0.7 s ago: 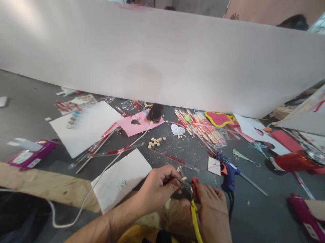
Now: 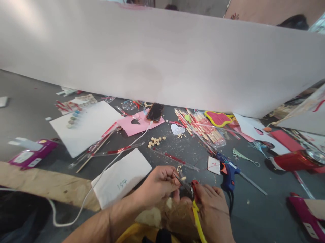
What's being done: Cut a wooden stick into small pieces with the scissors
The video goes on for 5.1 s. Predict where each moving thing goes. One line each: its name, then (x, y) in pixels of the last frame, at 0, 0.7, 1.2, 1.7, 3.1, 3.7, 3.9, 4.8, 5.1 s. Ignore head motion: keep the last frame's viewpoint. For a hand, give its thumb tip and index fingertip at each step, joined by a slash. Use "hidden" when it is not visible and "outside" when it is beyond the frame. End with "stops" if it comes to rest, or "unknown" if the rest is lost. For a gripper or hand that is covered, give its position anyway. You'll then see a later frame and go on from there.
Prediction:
thin wooden stick: (175, 182) (174, 177) (175, 181) (174, 177) (173, 175) (176, 177) (175, 177) (174, 176) (175, 181)
left hand: (183, 182)/(180, 186) (173, 176)/(178, 180) (180, 179)/(177, 185) (178, 176)/(174, 183) (175, 174)/(175, 180) (176, 176)/(179, 180) (176, 177)/(179, 183) (174, 176)/(178, 181) (180, 180)/(176, 183)
right hand: (191, 197)/(191, 189) (188, 190)/(194, 188) (189, 195)/(193, 192) (185, 193)/(191, 191) (188, 191)/(194, 192) (197, 198)/(193, 185) (191, 194)/(193, 189) (187, 192)/(191, 189) (189, 197)/(191, 191)

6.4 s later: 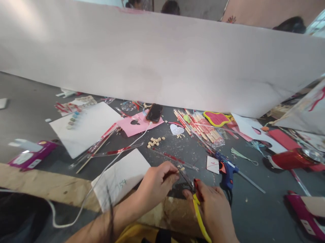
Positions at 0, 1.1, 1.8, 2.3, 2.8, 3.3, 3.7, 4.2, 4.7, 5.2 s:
left hand: (176, 175)/(176, 179) (179, 172)/(176, 178) (173, 172)/(179, 177) (180, 178)/(178, 183) (182, 175)/(180, 182) (183, 176)/(177, 177) (182, 175)/(178, 179) (177, 178)/(180, 181) (177, 176)/(177, 182) (179, 177)/(177, 182)
right hand: (188, 190)/(194, 191) (197, 199)/(195, 189) (194, 198)/(194, 188) (191, 194)/(191, 189) (190, 193)/(193, 189) (196, 200)/(194, 183) (187, 200)/(192, 187) (189, 194)/(192, 187) stops

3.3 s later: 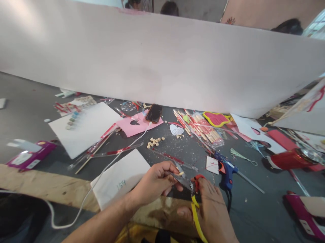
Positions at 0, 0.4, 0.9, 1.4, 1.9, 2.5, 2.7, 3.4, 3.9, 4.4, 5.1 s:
red and yellow scissors: (193, 193) (192, 193) (192, 194) (191, 194) (192, 194) (194, 195) (194, 192) (193, 195) (203, 197) (197, 196) (189, 192)
thin wooden stick: (173, 178) (173, 179) (173, 179) (173, 178) (173, 178) (175, 179) (174, 174) (175, 176) (181, 179) (173, 182) (165, 180)
left hand: (182, 176)/(177, 177) (181, 175)/(178, 179) (176, 179)/(179, 181) (176, 176)/(176, 182) (179, 177)/(176, 182) (180, 177)/(175, 182) (178, 174)/(176, 179) (179, 176)/(178, 183) (155, 180)/(159, 172) (155, 189)/(160, 181) (157, 187)/(163, 181)
right hand: (195, 200)/(194, 183) (187, 200)/(192, 187) (188, 194)/(191, 187) (188, 193)/(191, 189) (187, 194)/(191, 189) (186, 193)/(194, 191) (186, 189)/(193, 186) (187, 193)/(191, 188) (195, 189)/(198, 187) (190, 191)/(197, 194) (185, 188)/(192, 187)

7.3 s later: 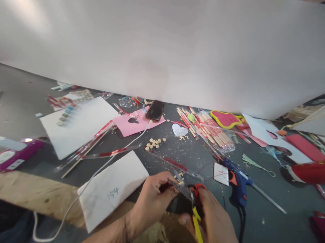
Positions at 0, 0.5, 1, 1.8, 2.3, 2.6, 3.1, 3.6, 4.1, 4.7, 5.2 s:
red and yellow scissors: (194, 204) (195, 207) (195, 208) (196, 208) (194, 208) (193, 207) (194, 208) (194, 208) (195, 211) (195, 210) (194, 209)
thin wooden stick: (172, 187) (173, 192) (173, 191) (173, 194) (171, 192) (171, 190) (172, 195) (172, 192) (173, 199) (172, 192) (172, 196)
left hand: (179, 186)/(180, 192) (181, 191)/(179, 198) (173, 190)/(178, 198) (183, 191)/(179, 198) (182, 189)/(178, 196) (175, 187)/(176, 192) (184, 192)/(180, 199) (184, 191)/(179, 195) (182, 204)/(178, 199) (177, 190)/(179, 198) (182, 194)/(178, 201)
right hand: (187, 211)/(191, 193) (191, 210)/(192, 196) (191, 209)/(192, 199) (190, 217)/(195, 195) (188, 213)/(192, 200) (188, 211)/(194, 196) (189, 211)/(194, 194) (190, 208)/(193, 198) (189, 210)/(194, 199) (189, 208)/(192, 199) (189, 217)/(192, 200)

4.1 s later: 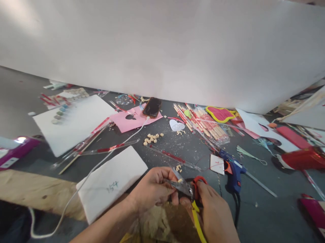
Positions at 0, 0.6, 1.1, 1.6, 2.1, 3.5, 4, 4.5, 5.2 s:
thin wooden stick: (172, 185) (171, 179) (171, 182) (170, 177) (170, 181) (169, 180) (169, 190) (169, 180) (168, 182)
left hand: (180, 189)/(176, 185) (176, 177)/(178, 184) (180, 180)/(176, 187) (175, 176)/(178, 180) (179, 178)/(175, 184) (173, 180)/(174, 184) (180, 191)/(172, 194) (175, 176)/(174, 181) (179, 177)/(173, 183)

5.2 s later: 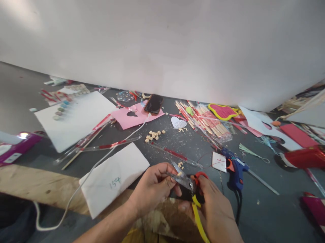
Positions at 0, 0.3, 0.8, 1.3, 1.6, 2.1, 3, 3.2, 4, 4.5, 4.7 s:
thin wooden stick: (172, 178) (172, 178) (174, 176) (174, 174) (175, 172) (173, 171) (173, 173) stops
left hand: (183, 174)/(176, 179) (182, 174)/(178, 183) (177, 175)/(180, 181) (175, 174)/(177, 182) (176, 172)/(175, 179) (177, 168)/(177, 174) (179, 171)/(179, 176) (178, 173)/(179, 178) (178, 174)/(180, 178) (183, 174)/(180, 182) (184, 174)/(179, 180)
right hand: (189, 198)/(193, 180) (190, 195)/(192, 182) (193, 197)/(195, 180) (189, 194)/(190, 187) (186, 196)/(191, 205) (194, 199)/(198, 183) (191, 199)/(194, 182) (194, 197)/(194, 182) (194, 194)/(193, 184) stops

